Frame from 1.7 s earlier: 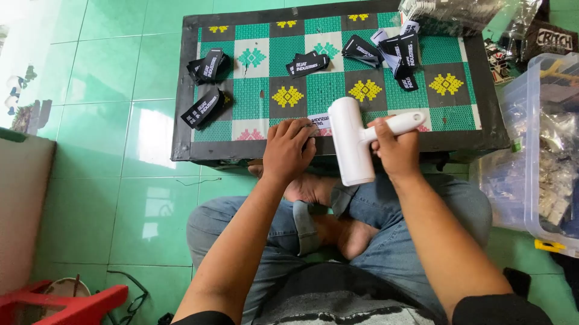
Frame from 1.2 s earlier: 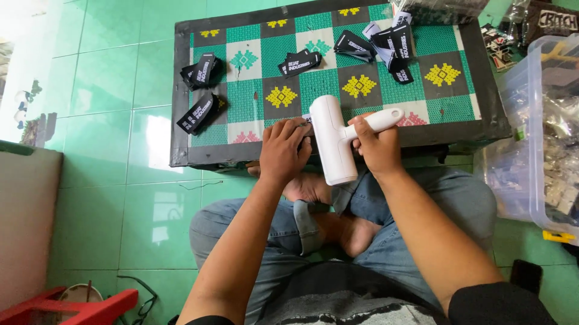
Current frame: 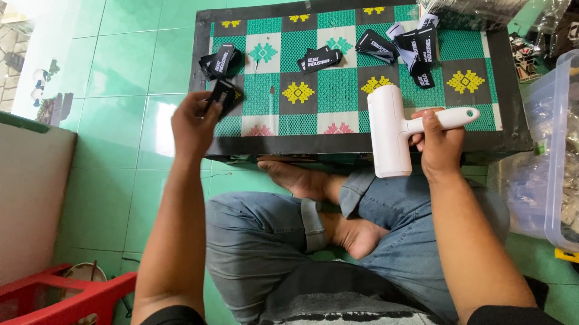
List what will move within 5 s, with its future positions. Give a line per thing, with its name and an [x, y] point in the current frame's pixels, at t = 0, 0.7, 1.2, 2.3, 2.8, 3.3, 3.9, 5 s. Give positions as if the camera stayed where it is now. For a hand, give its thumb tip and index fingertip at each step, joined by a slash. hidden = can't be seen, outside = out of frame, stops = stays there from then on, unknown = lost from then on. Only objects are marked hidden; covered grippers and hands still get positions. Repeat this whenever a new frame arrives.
white lint roller: [399, 128] [400, 130] [402, 131] [399, 131] [357, 136] [382, 131] [375, 136] [358, 136]
black fabric label with white back: [319, 60] [319, 60] [322, 56] [330, 104] [322, 121] [331, 118] [328, 120] [322, 120]
left hand: [217, 107]/[212, 95] [228, 108]/[216, 82] [313, 64]/[305, 52] [318, 125]/[322, 112] [323, 135]/[325, 126] stops
right hand: [429, 109]/[414, 113] [430, 111]/[414, 116] [430, 114]/[416, 118] [431, 112]/[415, 116] [377, 116]/[367, 121] [405, 110]/[394, 116] [392, 117]/[386, 122] [377, 118]/[369, 123]

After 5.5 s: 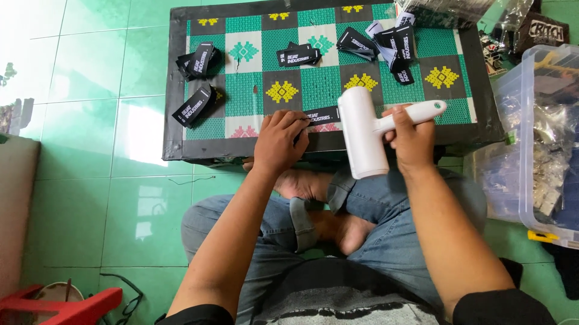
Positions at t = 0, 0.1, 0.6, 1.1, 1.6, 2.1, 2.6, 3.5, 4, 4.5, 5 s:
white lint roller: [372, 129] [356, 132] [371, 134] [353, 134] [386, 122] [386, 124] [386, 123] [360, 128] [349, 128] [335, 131] [339, 129]
black fabric label with white back: [318, 116] [314, 117] [319, 116] [312, 116] [285, 104] [303, 107] [314, 106] [314, 110] [311, 110] [301, 111] [302, 113]
left hand: [306, 131]/[308, 124] [307, 131]/[308, 124] [306, 131]/[308, 124] [307, 131]/[308, 124] [308, 131]/[304, 116] [313, 131]/[304, 115] [304, 134]/[294, 108] [303, 136]/[304, 121] stops
right hand: [397, 106]/[382, 112] [379, 109]/[365, 115] [391, 113]/[382, 120] [369, 116]/[363, 121] [415, 102]/[400, 107] [414, 103]/[398, 110] [416, 102]/[400, 108] [380, 107]/[371, 112] [366, 110]/[359, 115] [350, 113]/[344, 120] [356, 109]/[348, 115]

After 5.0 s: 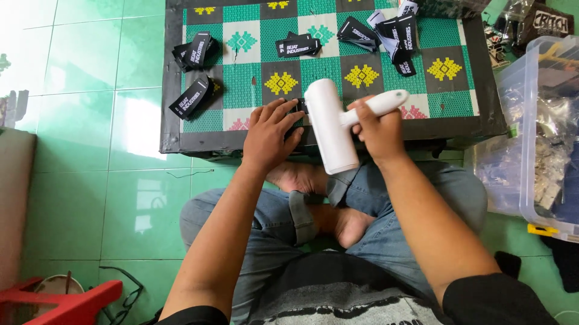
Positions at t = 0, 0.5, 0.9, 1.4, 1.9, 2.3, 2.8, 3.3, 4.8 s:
white lint roller: [340, 123] [401, 99] [404, 101] [391, 109] [354, 128] [346, 128] [386, 114] [385, 117] [349, 115]
black fabric label with white back: [302, 106] [306, 146] [310, 105] [323, 107] [313, 113] [308, 113] [309, 103] [315, 99] [309, 109]
left hand: [301, 129]/[303, 115] [293, 147]/[298, 144] [298, 117]/[289, 86] [311, 134]/[316, 120] [311, 136]/[311, 119] [310, 136]/[311, 119] [310, 137]/[304, 112] [319, 132]/[316, 113] [306, 132]/[307, 116]
right hand: [358, 102]/[350, 108] [442, 79]/[417, 87] [445, 83]/[420, 88] [428, 89]/[406, 95] [368, 107]/[362, 114] [361, 107]/[353, 114] [416, 92]/[399, 98] [416, 92]/[399, 101] [366, 96]/[359, 101]

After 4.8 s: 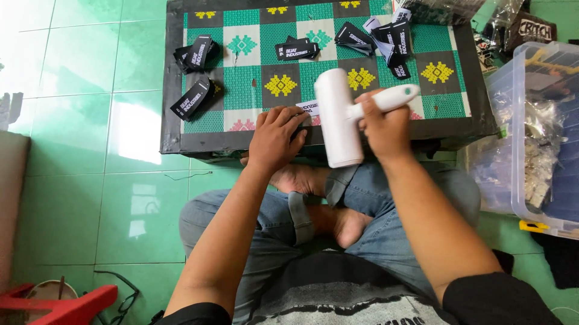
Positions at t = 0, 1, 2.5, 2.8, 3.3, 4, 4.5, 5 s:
white lint roller: [347, 115] [382, 118] [361, 109] [359, 112] [365, 110] [363, 110] [364, 110] [372, 103]
black fabric label with white back: [308, 109] [314, 109] [189, 92] [196, 93] [190, 98] stops
black fabric label with white lettering: [296, 51] [296, 51] [296, 51] [296, 51] [296, 51] [294, 52] [275, 49] [307, 103]
left hand: [305, 132]/[306, 116] [302, 130]/[305, 118] [187, 104]/[180, 85] [211, 115]/[185, 79] [282, 61]/[280, 48] [279, 49]/[285, 45] [259, 36]/[266, 43] [286, 107]/[287, 96]
right hand: [364, 96]/[357, 101] [400, 95]/[392, 100] [391, 86]/[375, 95] [388, 89]/[373, 97] [397, 90]/[380, 98] [394, 89]/[379, 97] [394, 90]/[379, 99] [409, 87]/[387, 91]

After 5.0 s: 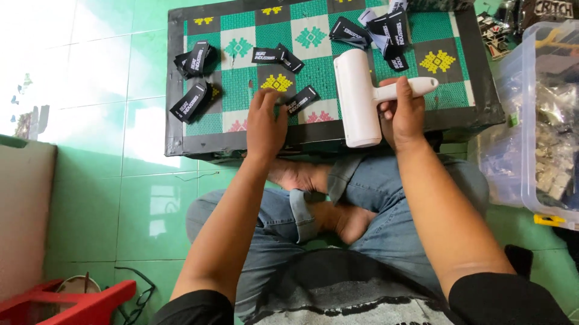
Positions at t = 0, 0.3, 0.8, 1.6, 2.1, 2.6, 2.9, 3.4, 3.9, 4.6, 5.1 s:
white lint roller: [366, 97] [360, 104] [333, 131] [340, 122] [358, 120] [346, 122] [342, 119] [355, 119] [351, 120] [367, 109] [367, 110]
black fabric label with white lettering: [300, 100] [311, 107] [295, 115] [301, 115] [307, 112] [302, 115] [302, 116] [306, 114] [304, 114] [281, 112] [288, 107]
left hand: [281, 105]/[280, 94] [294, 127]/[295, 115] [297, 135]/[300, 123] [296, 136]/[297, 126] [297, 135]/[296, 120] [297, 135]/[294, 123] [297, 135]/[293, 124] [297, 135]/[294, 124] [296, 135]/[295, 123] [299, 134]/[285, 115] [307, 136]/[285, 110]
right hand: [404, 78]/[382, 83] [392, 81]/[374, 89] [348, 106]/[340, 114] [355, 99]/[347, 106] [371, 95]/[364, 104] [359, 99]/[354, 108] [361, 95]/[351, 103] [369, 94]/[362, 103] [366, 95]/[358, 103] [392, 84]/[379, 93] [391, 85]/[378, 93]

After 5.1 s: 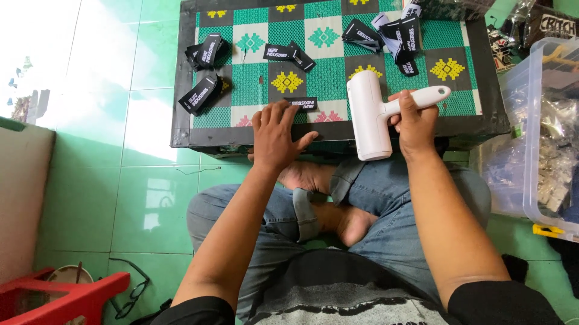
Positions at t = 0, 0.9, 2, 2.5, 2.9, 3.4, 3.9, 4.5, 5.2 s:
white lint roller: [378, 113] [370, 107] [348, 115] [346, 118] [356, 114] [351, 116] [334, 120] [343, 117] [354, 111]
black fabric label with white lettering: [299, 105] [313, 102] [308, 105] [306, 105] [312, 103] [309, 104] [298, 108] [303, 107] [311, 104]
left hand: [317, 135]/[296, 108] [320, 134]/[303, 108] [304, 125]/[302, 113] stops
right hand: [404, 89]/[390, 97] [405, 87]/[386, 93] [370, 90]/[358, 99] [360, 96]/[355, 104] [374, 88]/[366, 97] [365, 91]/[358, 100] [350, 94]/[342, 103] [364, 91]/[353, 101] [375, 86]/[364, 94]

